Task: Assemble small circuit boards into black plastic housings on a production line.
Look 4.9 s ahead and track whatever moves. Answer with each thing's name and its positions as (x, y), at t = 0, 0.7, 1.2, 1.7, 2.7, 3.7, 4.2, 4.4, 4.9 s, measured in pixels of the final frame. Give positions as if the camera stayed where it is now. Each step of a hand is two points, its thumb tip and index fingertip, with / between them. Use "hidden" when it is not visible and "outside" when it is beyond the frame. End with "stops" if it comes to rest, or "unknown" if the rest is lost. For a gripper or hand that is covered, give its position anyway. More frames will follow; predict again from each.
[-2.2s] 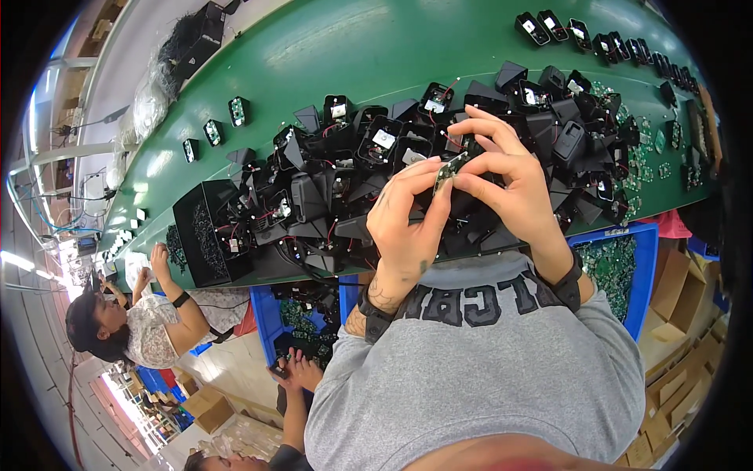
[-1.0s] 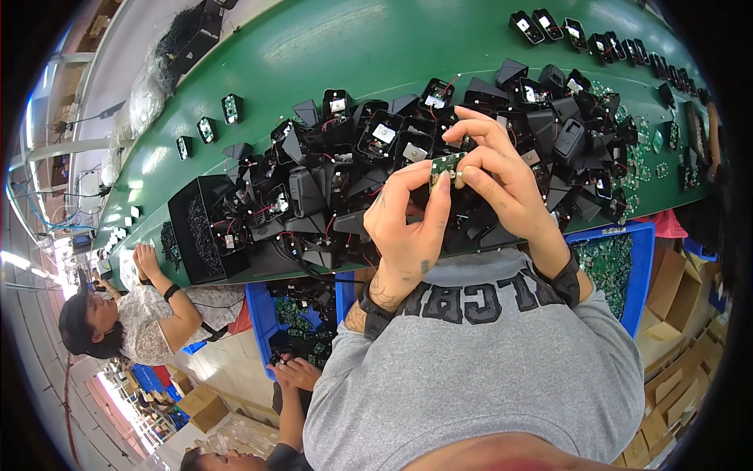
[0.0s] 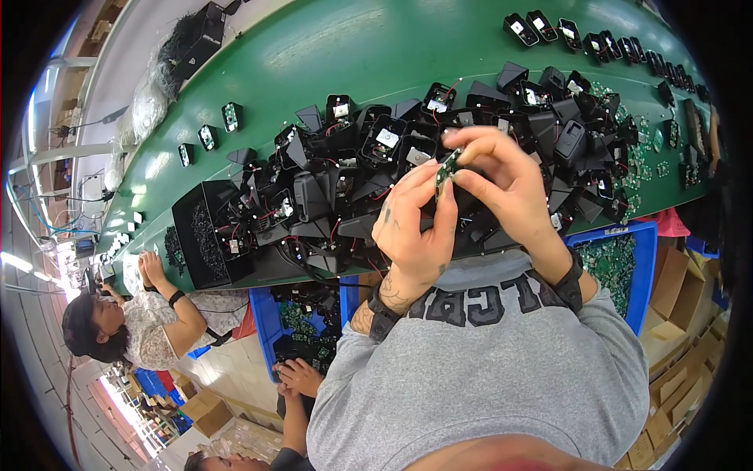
black plastic housing: (445, 177) (451, 198) (468, 221) (449, 213) (453, 239) (423, 199) (424, 197) stops
green circuit board: (447, 168) (455, 179) (466, 185) (451, 190) (461, 230) (430, 197) (439, 199) stops
left hand: (446, 184)/(434, 178) (447, 185)/(436, 184) (465, 195)/(452, 191) (457, 197)/(441, 197) (450, 207)/(443, 190) (434, 218)/(420, 157) (439, 212)/(423, 153) (444, 207)/(425, 152) (439, 195)/(418, 134)
right hand: (462, 176)/(465, 169) (470, 187)/(470, 160) (482, 181)/(475, 159) (474, 188)/(463, 163) (483, 242)/(458, 210) (457, 217)/(444, 172) (454, 226)/(450, 188) (456, 229)/(453, 186) (450, 226)/(447, 193)

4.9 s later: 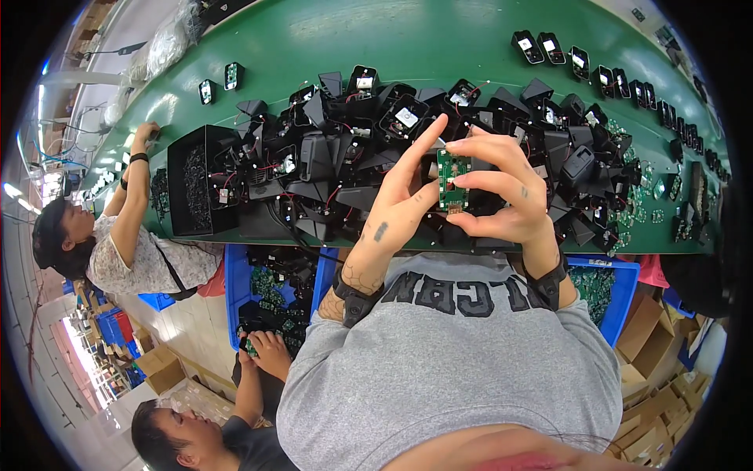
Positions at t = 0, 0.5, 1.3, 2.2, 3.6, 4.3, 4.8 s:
black plastic housing: (441, 177) (442, 178) (476, 188) (276, 69) (249, 73) stops
green circuit board: (453, 180) (448, 182) (477, 191) (276, 66) (247, 73) stops
black plastic housing: (528, 48) (528, 48) (528, 48) (528, 48) (427, 157) (462, 170) (458, 170)
left hand: (449, 180)/(441, 119) (443, 191)/(437, 117) (472, 204)/(464, 127) (283, 67)/(276, 66) (405, 129)/(411, 73) (480, 174)/(477, 127) (476, 172)/(468, 127)
right hand: (453, 212)/(461, 177) (458, 212)/(456, 176) (481, 191)/(474, 128) (674, 273)/(676, 257) (635, 199)/(644, 195) (636, 202)/(644, 202) (620, 241)/(631, 234)

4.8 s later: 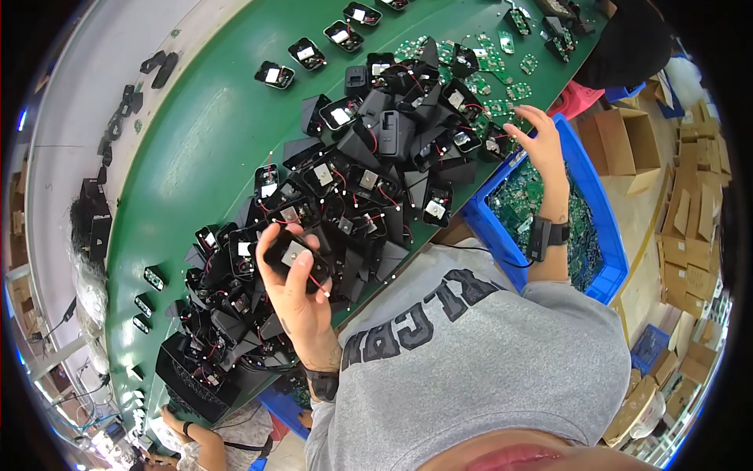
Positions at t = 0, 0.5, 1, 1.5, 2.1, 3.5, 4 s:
black plastic housing: (298, 261) (306, 248) (304, 250) (310, 247) (322, 229) (310, 257) (327, 245)
green circuit board: hidden hidden hidden (521, 121) (410, 231) (306, 262) (318, 255)
left hand: (305, 256)/(274, 225) (316, 241)/(287, 210) (306, 261)/(277, 215) (313, 250)/(287, 210) (324, 239)/(293, 198) (303, 275)/(275, 229) (334, 277)/(297, 226)
right hand: (517, 125)/(522, 107) (500, 116)/(516, 100) (519, 108)/(527, 96) (526, 125)/(525, 107) (410, 281)/(410, 197) (340, 251)/(328, 244) (327, 239)/(323, 236)

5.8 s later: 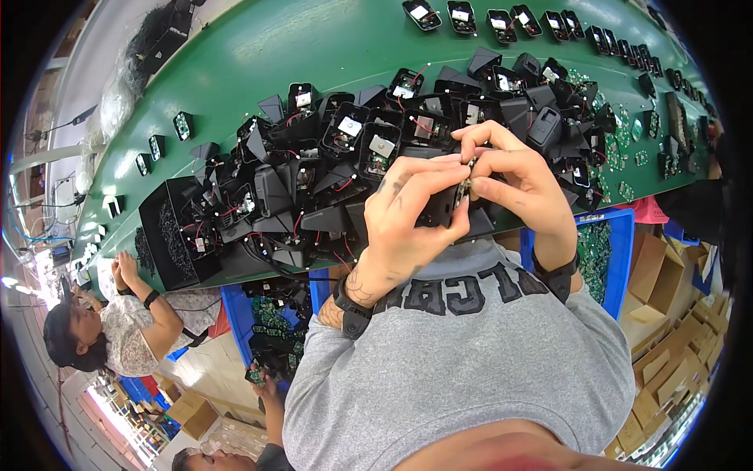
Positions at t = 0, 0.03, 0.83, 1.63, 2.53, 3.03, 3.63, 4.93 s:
black plastic housing: (435, 194) (436, 195) (445, 209) (446, 201) (440, 191) (437, 191) (443, 180) (436, 174)
green circuit board: (464, 188) (463, 189) (472, 214) (463, 181) (446, 193) (442, 191) (444, 180) (436, 174)
left hand: (462, 199)/(463, 171) (462, 199)/(463, 171) (446, 199)/(425, 156) (431, 174)/(445, 145) (439, 199)/(436, 133) (447, 201)/(427, 129) (447, 203)/(419, 122) (442, 197)/(413, 124)
right hand: (475, 197)/(485, 196) (473, 195)/(484, 194) (492, 246)/(471, 194) (474, 217)/(472, 176) (465, 218)/(455, 188) (465, 209)/(453, 164) (452, 174)/(441, 133) (447, 165)/(439, 132)

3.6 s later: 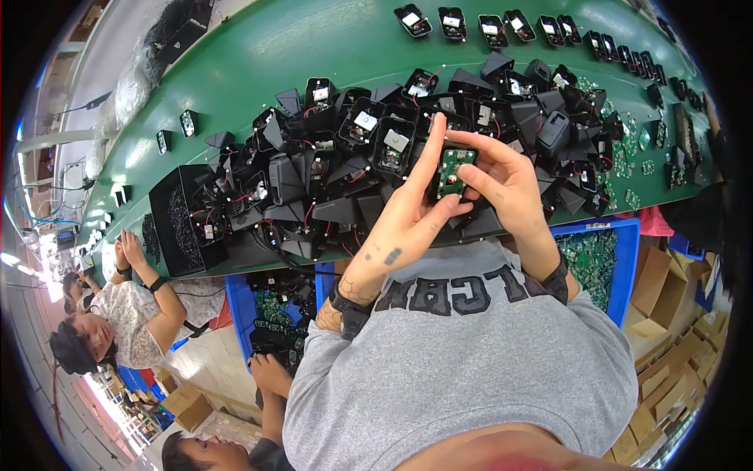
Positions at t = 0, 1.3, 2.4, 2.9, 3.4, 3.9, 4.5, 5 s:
black plastic housing: (454, 173) (449, 166) (435, 161) (275, 71) (266, 71) stops
green circuit board: (455, 172) (449, 166) (438, 159) (278, 67) (265, 70) stops
black plastic housing: (412, 21) (412, 21) (412, 21) (412, 21) (461, 19) (579, 47) (454, 148) (449, 168)
green circuit board: hidden hidden hidden (646, 143) (647, 147) (670, 172) (507, 156) (470, 177)
left hand: (457, 198)/(433, 118) (452, 192)/(427, 119) (437, 176)/(408, 116) (279, 74)/(271, 58) (377, 27)/(368, 20) (396, 65)/(420, 55) (447, 161)/(437, 112) (453, 173)/(448, 122)
right hand: (462, 169)/(453, 130) (458, 161)/(452, 129) (544, 126)/(531, 94) (669, 192)/(665, 183) (640, 148)/(647, 138) (654, 184)/(659, 140) (513, 209)/(504, 133) (484, 222)/(467, 160)

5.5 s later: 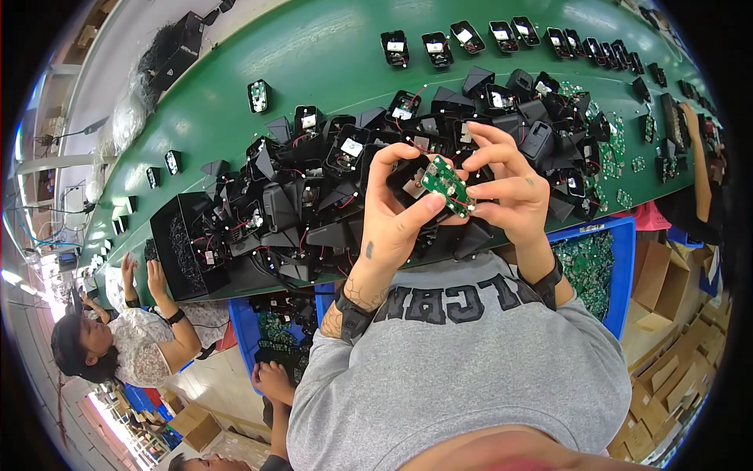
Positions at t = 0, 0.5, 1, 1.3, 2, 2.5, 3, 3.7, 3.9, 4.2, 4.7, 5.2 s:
black plastic housing: (418, 188) (412, 191) (398, 205) (398, 209) (385, 204) (392, 209) (394, 213) (378, 209) (371, 209) (379, 213) (384, 218) (391, 217)
green circuit board: (447, 186) (437, 187) (431, 197) (432, 196) (422, 196) (427, 194) (429, 201) (417, 192) (410, 191) (413, 194) (420, 197) (424, 201)
left hand: (441, 199)/(413, 149) (444, 207)/(407, 151) (443, 214)/(418, 178) (444, 212)/(419, 179) (436, 213)/(405, 174) (433, 209)/(415, 181) (438, 215)/(423, 186) (431, 210)/(400, 178) (426, 209)/(381, 175) (428, 212)/(390, 178) (430, 210)/(409, 186) (428, 212)/(418, 188)
right hand: (469, 222)/(466, 195) (462, 193)/(456, 187) (460, 196)/(458, 198) (456, 190)/(459, 186) (443, 203)/(450, 200) (438, 200)/(451, 207) (445, 208)/(452, 215) (446, 188)/(440, 183) (445, 193)/(436, 184) (434, 199)/(434, 193) (434, 195)/(442, 196) (435, 202)/(447, 195)

